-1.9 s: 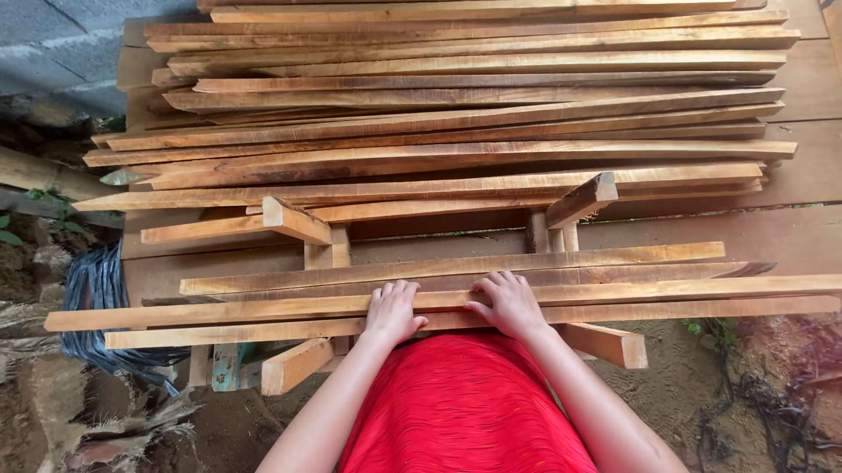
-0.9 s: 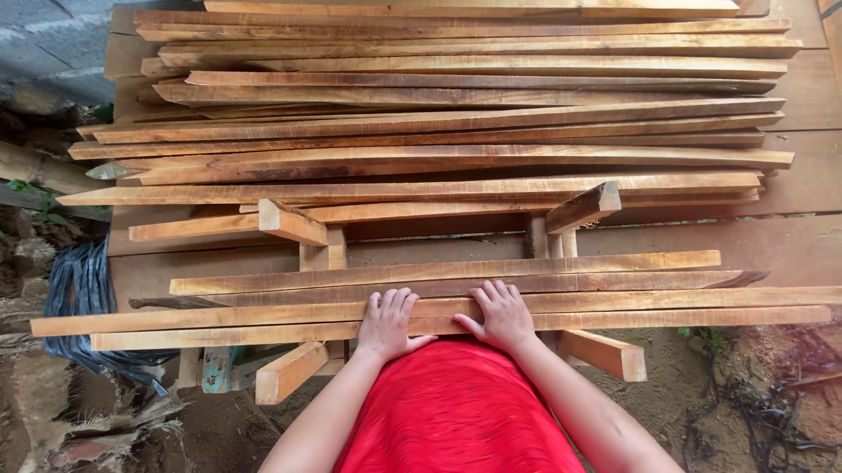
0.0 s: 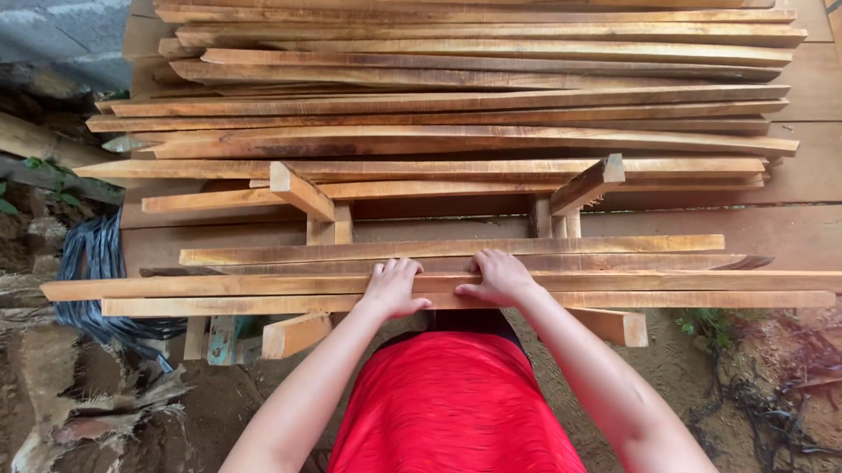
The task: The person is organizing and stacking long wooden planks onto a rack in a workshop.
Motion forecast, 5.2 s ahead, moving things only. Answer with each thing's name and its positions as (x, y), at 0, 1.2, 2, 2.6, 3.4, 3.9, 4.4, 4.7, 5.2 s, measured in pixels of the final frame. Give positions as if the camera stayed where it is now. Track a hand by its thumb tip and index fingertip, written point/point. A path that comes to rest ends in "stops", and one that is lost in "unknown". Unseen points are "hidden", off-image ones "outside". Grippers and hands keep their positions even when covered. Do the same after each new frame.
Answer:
left hand: (432, 306)/(417, 270) (429, 317)/(419, 279) (429, 317)/(423, 275) (428, 318)/(419, 277) (435, 319)/(420, 275) (433, 322)/(418, 282) (441, 288)/(419, 283) (431, 214)/(427, 227) (397, 146)/(378, 120)
right hand: (458, 292)/(479, 271) (451, 294)/(464, 274) (448, 296)/(464, 274) (446, 298)/(464, 279) (446, 275)/(467, 235) (433, 260)/(473, 260) (431, 252)/(458, 259) (436, 199)/(440, 205) (457, 138)/(478, 108)

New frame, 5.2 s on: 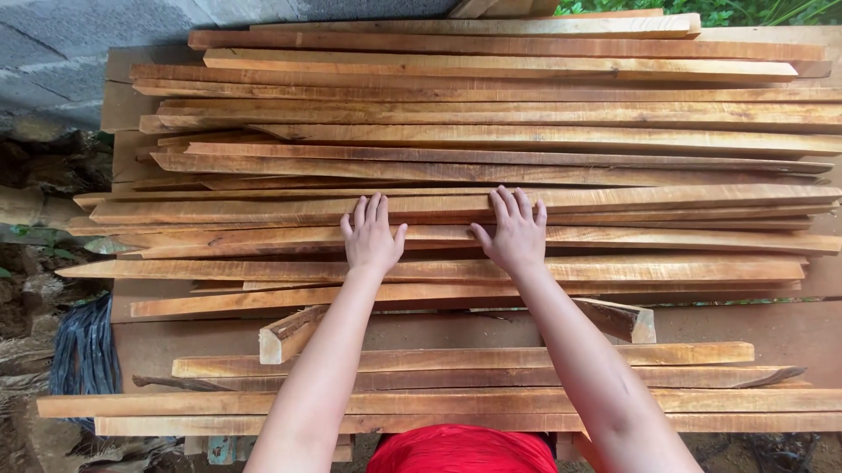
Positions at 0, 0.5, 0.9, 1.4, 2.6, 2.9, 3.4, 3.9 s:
bowed wooden plank with pointed tip: (450, 219) (451, 214) (445, 203) (445, 201) (462, 277) (466, 401) (473, 374) (470, 377)
curved brown wooden plank: (460, 206) (459, 226) (454, 232) (462, 241) (467, 289) stops
square-ended brown wooden plank: (458, 193) (462, 216) (465, 209) (464, 219) (483, 256) (470, 234) stops
left hand: (403, 227)/(381, 195) (413, 221)/(385, 216) (398, 204)/(379, 179) (415, 227)/(384, 193) (422, 292)/(370, 273) (423, 396)/(366, 403) (429, 378)/(403, 356) (417, 381)/(404, 357)
right hand: (472, 224)/(497, 189) (477, 222)/(503, 214) (494, 204)/(512, 189) (482, 230)/(509, 188) (507, 294)/(551, 276) (522, 409)/(565, 385) (494, 390)/(513, 363) (484, 384)/(491, 361)

